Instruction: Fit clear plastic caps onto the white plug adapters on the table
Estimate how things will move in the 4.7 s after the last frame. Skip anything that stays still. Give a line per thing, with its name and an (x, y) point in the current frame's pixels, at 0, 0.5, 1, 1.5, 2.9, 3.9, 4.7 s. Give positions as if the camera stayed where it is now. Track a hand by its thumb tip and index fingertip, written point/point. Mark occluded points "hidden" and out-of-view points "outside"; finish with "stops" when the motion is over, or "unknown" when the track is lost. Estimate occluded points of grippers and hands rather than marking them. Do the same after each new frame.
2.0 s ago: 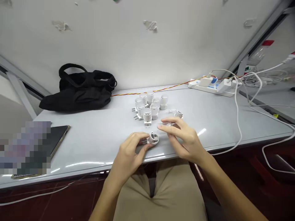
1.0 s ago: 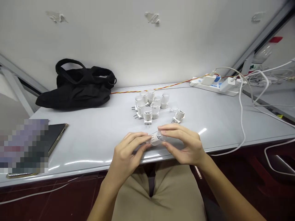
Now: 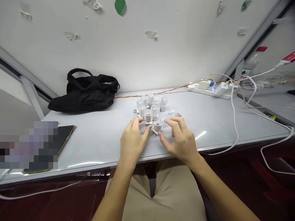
white plug adapter: (157, 128) (164, 122) (166, 115) stops
white plug adapter: (148, 120) (141, 126) (148, 140) (147, 127) (155, 123) stops
white plug adapter: (142, 115) (142, 115) (142, 115) (142, 115) (156, 141) (141, 123) (142, 120)
clear plastic cap: (148, 115) (143, 122) (156, 140) (172, 127) (174, 118) hidden hidden
clear plastic cap: (142, 110) (142, 110) (142, 110) (142, 110) (166, 139) (173, 122) hidden
left hand: (149, 126)/(144, 123) (141, 132)/(138, 129) (143, 145)/(147, 136) (146, 134)/(144, 131) (151, 145)/(150, 146) (143, 135)/(143, 128) (146, 138)/(146, 128)
right hand: (161, 131)/(164, 121) (164, 126)/(165, 118) (152, 147)/(150, 135) (166, 128)/(168, 125) (160, 146)/(160, 135) (164, 122)/(167, 113) (154, 111)/(151, 108)

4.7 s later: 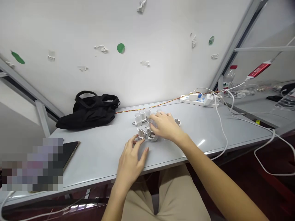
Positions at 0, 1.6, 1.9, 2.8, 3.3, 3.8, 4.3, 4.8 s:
white plug adapter: hidden (143, 146) (145, 143) (146, 141) (146, 141) (146, 141) (145, 142) (146, 137)
white plug adapter: (153, 121) (153, 121) (153, 121) (153, 121) (153, 121) (150, 121) (150, 121) (155, 146)
clear plastic cap: (151, 122) (157, 141) (161, 138) (161, 138) (162, 138) hidden hidden hidden
clear plastic cap: (153, 116) (153, 116) (153, 116) (153, 116) (153, 116) (152, 117) (151, 116) (165, 138)
left hand: (146, 149)/(145, 140) (146, 150)/(137, 154) (145, 149)/(144, 149) unknown
right hand: (151, 123)/(149, 121) (156, 146)/(155, 140) (160, 140)/(157, 136) (160, 140)/(158, 135) (160, 141)/(157, 136) (151, 120)/(150, 116) (151, 119)/(149, 116) (167, 143)/(162, 133)

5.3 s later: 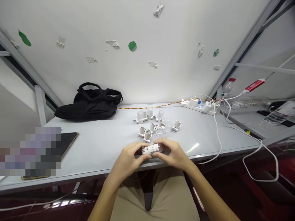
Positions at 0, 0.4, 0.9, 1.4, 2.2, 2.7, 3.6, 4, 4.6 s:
white plug adapter: (150, 149) (148, 147) (148, 145) (153, 144) stops
white plug adapter: (160, 117) (160, 117) (160, 117) (160, 117) (161, 113) (167, 142) (152, 153) (147, 149) (144, 144)
clear plastic cap: (159, 148) (163, 142) (160, 141) (163, 138) hidden hidden hidden hidden hidden
clear plastic cap: (161, 114) (161, 114) (161, 114) (161, 114) (162, 109) (176, 138) (163, 153) (169, 144) (166, 140)
left hand: (149, 154)/(149, 147) (149, 151)/(147, 145) (147, 151)/(145, 152) (149, 155)/(152, 149) (150, 157)/(154, 148) (153, 160)/(154, 145) (152, 159)/(152, 150) (148, 154)/(146, 148) (145, 148)/(141, 151)
right hand: (155, 154)/(153, 145) (160, 144)/(159, 137) (159, 142)/(160, 137) (163, 141)/(160, 135) (162, 112)/(160, 108) (172, 140)/(173, 132) (156, 160)/(155, 150) (165, 148)/(165, 141) (163, 142)/(162, 134)

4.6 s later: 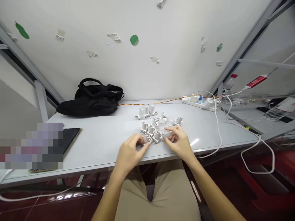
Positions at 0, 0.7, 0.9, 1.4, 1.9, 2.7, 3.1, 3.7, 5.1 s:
white plug adapter: (152, 111) (152, 111) (152, 111) (152, 111) (152, 111) (152, 111) (155, 106) (159, 98) (148, 153)
clear plastic cap: (152, 107) (152, 107) (152, 107) (152, 107) (152, 107) (152, 107) (156, 102) (163, 93) (161, 155)
right hand: (165, 137)/(164, 129) (170, 136)/(169, 131) (151, 159)/(149, 158) (113, 186)/(119, 189) (99, 202)/(104, 209) (100, 193)/(107, 194) (146, 106)/(144, 104) (161, 96)/(161, 93) (154, 162)/(157, 147)

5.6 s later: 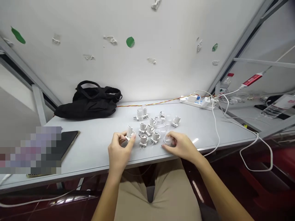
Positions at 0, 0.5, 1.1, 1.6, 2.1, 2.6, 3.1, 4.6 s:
white plug adapter: (130, 134) (136, 132) stops
white plug adapter: (145, 114) (145, 114) (145, 112) (160, 99) (146, 156) (150, 154) (148, 154) (121, 131)
clear plastic cap: (168, 141) (167, 131) hidden hidden hidden hidden hidden hidden
clear plastic cap: (145, 110) (145, 110) (146, 108) (167, 94) (157, 152) (162, 153) (160, 154) (168, 141)
left hand: (134, 136)/(125, 142) (137, 136)/(137, 139) (134, 138)/(132, 137) (134, 135)/(131, 133) (153, 165)/(151, 147) (153, 161)/(154, 147) (153, 162)/(153, 150) (126, 132)/(120, 138)
right hand: (163, 145)/(167, 141) (166, 134)/(169, 127) (147, 110)/(142, 107) (159, 97)/(163, 97) (151, 164)/(153, 149) (154, 161)/(155, 150) (154, 164)/(157, 153) (163, 142)/(176, 143)

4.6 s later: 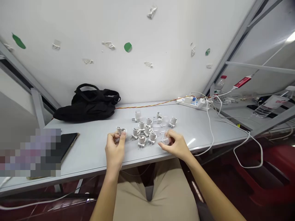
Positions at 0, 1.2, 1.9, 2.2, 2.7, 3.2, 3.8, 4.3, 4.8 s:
white plug adapter: (120, 132) (132, 129) (134, 130) stops
white plug adapter with clear cap: (138, 116) (138, 116) (138, 116) (138, 116) (138, 116) (138, 116) (138, 116) (130, 116) (132, 144)
clear plastic cap: (165, 141) (161, 135) stops
left hand: (124, 132)/(119, 138) (132, 137)/(130, 136) (139, 140)/(135, 138) (138, 146)/(134, 140) (134, 145)/(125, 139) (134, 145)/(129, 134) (131, 118)/(129, 114) (133, 119)/(130, 118) (132, 150)/(128, 148)
right hand: (160, 142)/(172, 142) (160, 141)/(166, 142) (162, 140)/(164, 143) (163, 140)/(164, 143) (162, 140)/(165, 144) (163, 140)/(164, 139) (160, 140)/(161, 137) (159, 140)/(158, 134) (159, 138)/(161, 132)

